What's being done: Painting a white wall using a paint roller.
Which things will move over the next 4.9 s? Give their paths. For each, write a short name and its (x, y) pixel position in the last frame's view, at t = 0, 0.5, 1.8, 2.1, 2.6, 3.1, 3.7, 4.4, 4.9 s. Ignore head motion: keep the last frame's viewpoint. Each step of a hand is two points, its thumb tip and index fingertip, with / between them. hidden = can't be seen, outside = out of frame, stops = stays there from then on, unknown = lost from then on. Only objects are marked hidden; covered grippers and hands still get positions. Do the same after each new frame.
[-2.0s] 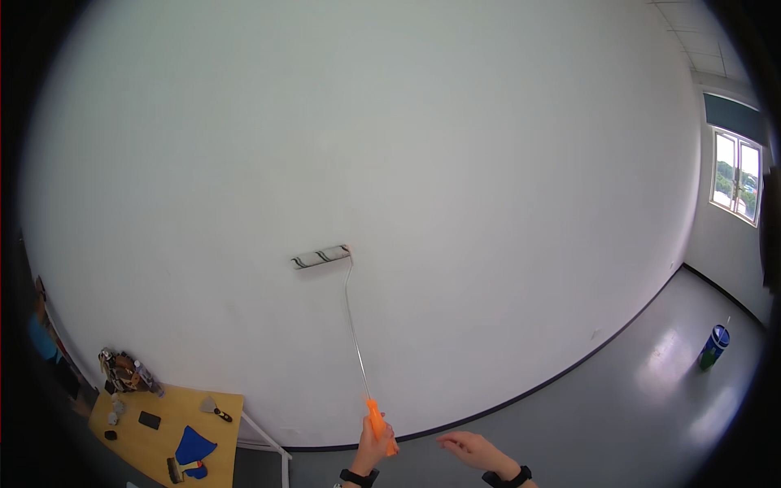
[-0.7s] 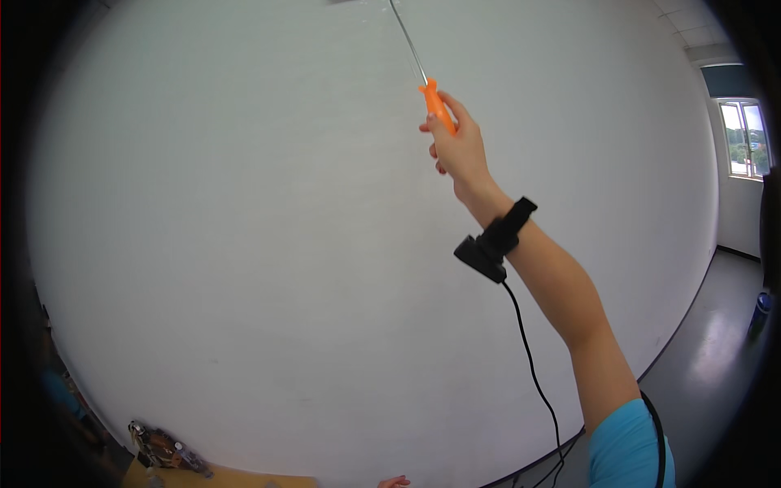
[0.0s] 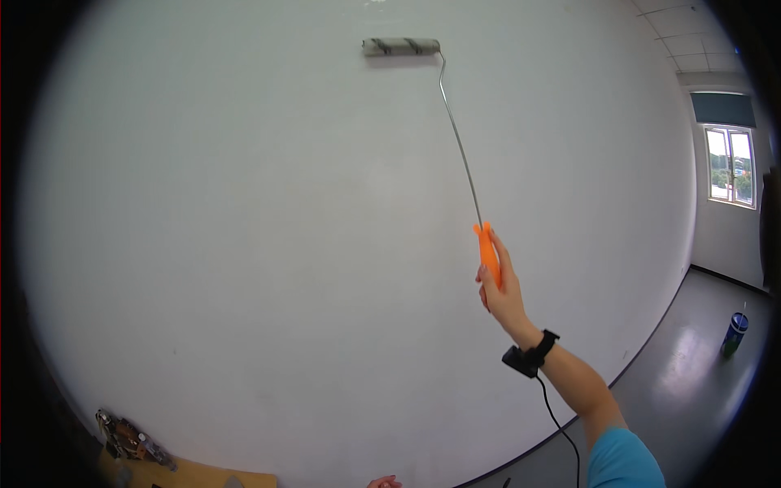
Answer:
paint roller with orange handle: (461, 149) (451, 99) (492, 403) (497, 443) (535, 430) (515, 440) (520, 435) (479, 471) (468, 480)
left hand: (385, 483)/(392, 477) outside outside outside (423, 487)/(430, 484) outside outside outside (477, 487)/outside
right hand: (483, 264)/(490, 230) (467, 180)/(473, 147) (518, 478)/(521, 472) outside (590, 467)/(579, 460) (550, 446)/(539, 452) (561, 442)/(550, 446) (495, 482)/(494, 485) outside/(512, 482)

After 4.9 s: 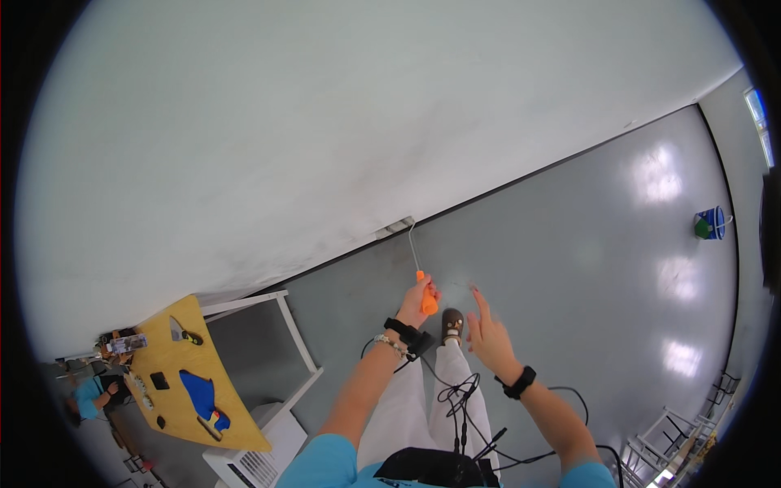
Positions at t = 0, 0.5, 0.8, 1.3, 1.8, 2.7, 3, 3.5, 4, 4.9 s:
paint roller with orange handle: (415, 256) (415, 244) (415, 242) (413, 241) (398, 293) (308, 401) (122, 365) (259, 70) hidden hidden
left hand: (426, 271)/(428, 278) (424, 249)/(419, 254) (425, 245)/(419, 248) (426, 243)/(421, 247) (405, 309)/(400, 313) (427, 452)/(427, 446) (465, 447)/(468, 437) (470, 412)/(479, 383) (288, 370)/(298, 359) (362, 317)/(362, 314)
right hand: (468, 315)/(475, 292) (501, 362)/(503, 353) (494, 374)/(492, 378) (487, 396)/(488, 411) (540, 358)/(535, 364) (572, 397)/(569, 387) (559, 423)/(559, 410) (461, 448)/(519, 426) unknown

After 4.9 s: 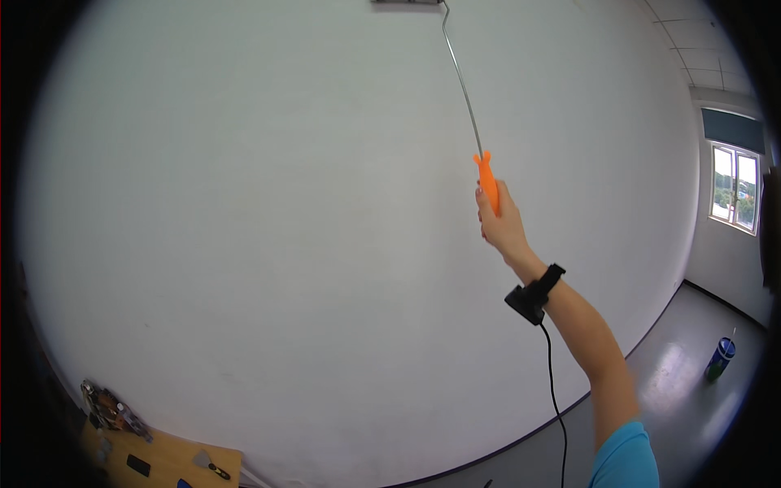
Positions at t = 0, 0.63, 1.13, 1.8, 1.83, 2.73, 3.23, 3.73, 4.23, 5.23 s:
paint roller with orange handle: (467, 98) (471, 173) (479, 247) (482, 321) (483, 329) (484, 428) (477, 305) (492, 405) (513, 427) (492, 424)
right hand: (479, 187)/(480, 189) (476, 288)/(477, 282) (457, 17)/(455, 49) (483, 403)/(487, 404) (484, 416)/(487, 416) outside (500, 416)/(503, 413) (518, 477)/(522, 477) (557, 479)/(559, 467) (516, 429)/(512, 440)

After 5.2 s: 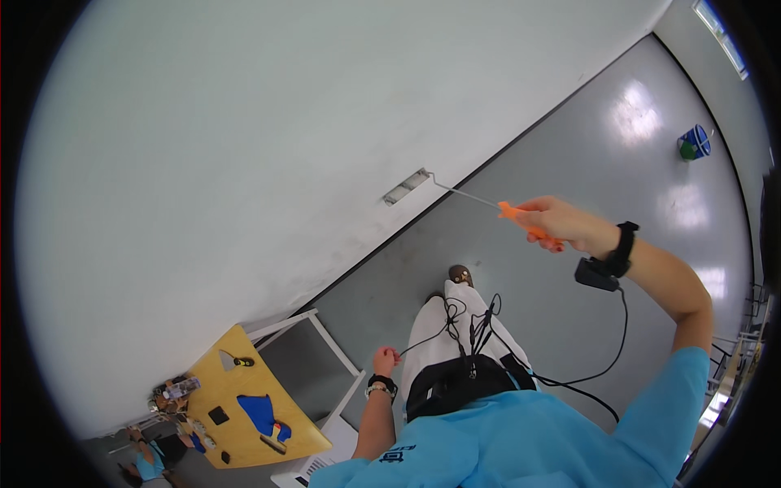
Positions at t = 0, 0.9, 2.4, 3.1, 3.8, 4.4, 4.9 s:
paint roller with orange handle: (476, 198) (434, 228) (470, 230) (469, 216) (431, 131) hidden hidden
left hand: (388, 347)/(394, 347) (423, 343)/(426, 346) (406, 332)/(409, 335) (398, 304)/(402, 306) (495, 286)/(493, 263) (640, 3)/(628, 4) unknown
right hand: (517, 212)/(511, 222) (437, 247)/(441, 253) (512, 297)/(508, 283) (527, 331)/(521, 305) (509, 281)/(496, 264) (596, 265)/(599, 245) (624, 279)/(623, 265)

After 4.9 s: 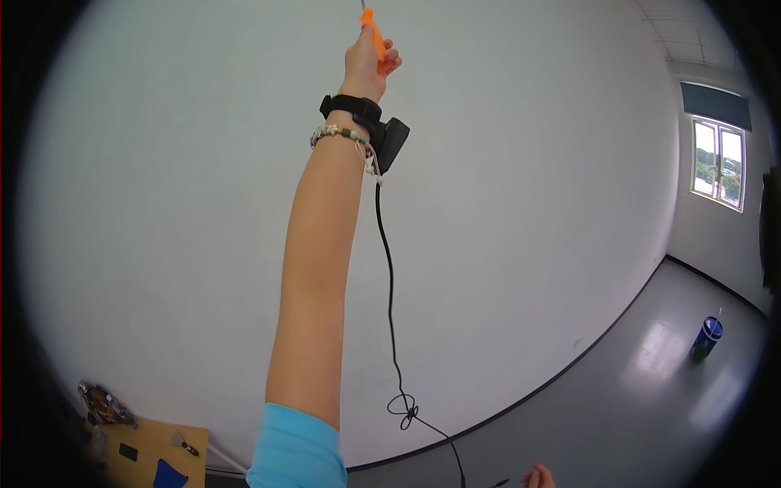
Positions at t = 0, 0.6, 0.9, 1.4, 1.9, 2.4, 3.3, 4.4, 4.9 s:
paint roller with orange handle: (365, 9) (385, 117) (412, 242) (410, 242) (417, 253) (424, 263) (437, 401) (431, 425) (433, 395)
left hand: (364, 22)/(383, 33) (413, 204)/(430, 203) (439, 351)/(450, 344) (388, 425)/(397, 424) outside outside outside outside outside
right hand: (533, 474)/(534, 465) (503, 435)/(503, 423) (449, 411)/(462, 378) (410, 368)/(428, 333) (392, 61)/(401, 56) (430, 338)/(436, 331) (465, 478)/(473, 473) (459, 481)/(469, 480) (463, 479)/(470, 473)

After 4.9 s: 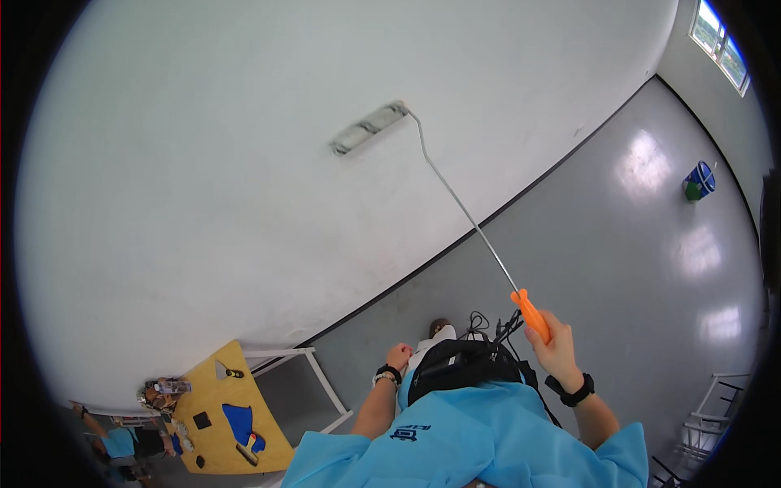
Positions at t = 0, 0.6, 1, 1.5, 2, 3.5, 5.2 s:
paint roller with orange handle: (464, 210) (463, 206) (462, 210) (461, 165) (468, 218) (458, 255) (448, 256)
left hand: (407, 345)/(410, 346) (411, 349)/(413, 350) (414, 349)/(417, 351) (414, 351)/(416, 352) (414, 347)/(416, 349) (484, 268)/(497, 276) (452, 266)/(451, 269)
right hand: (525, 327)/(530, 315) (529, 323)/(535, 310) (526, 325)/(532, 313) (528, 307)/(533, 294) (527, 330)/(534, 316) (483, 276)/(488, 278) (510, 330)/(513, 329)

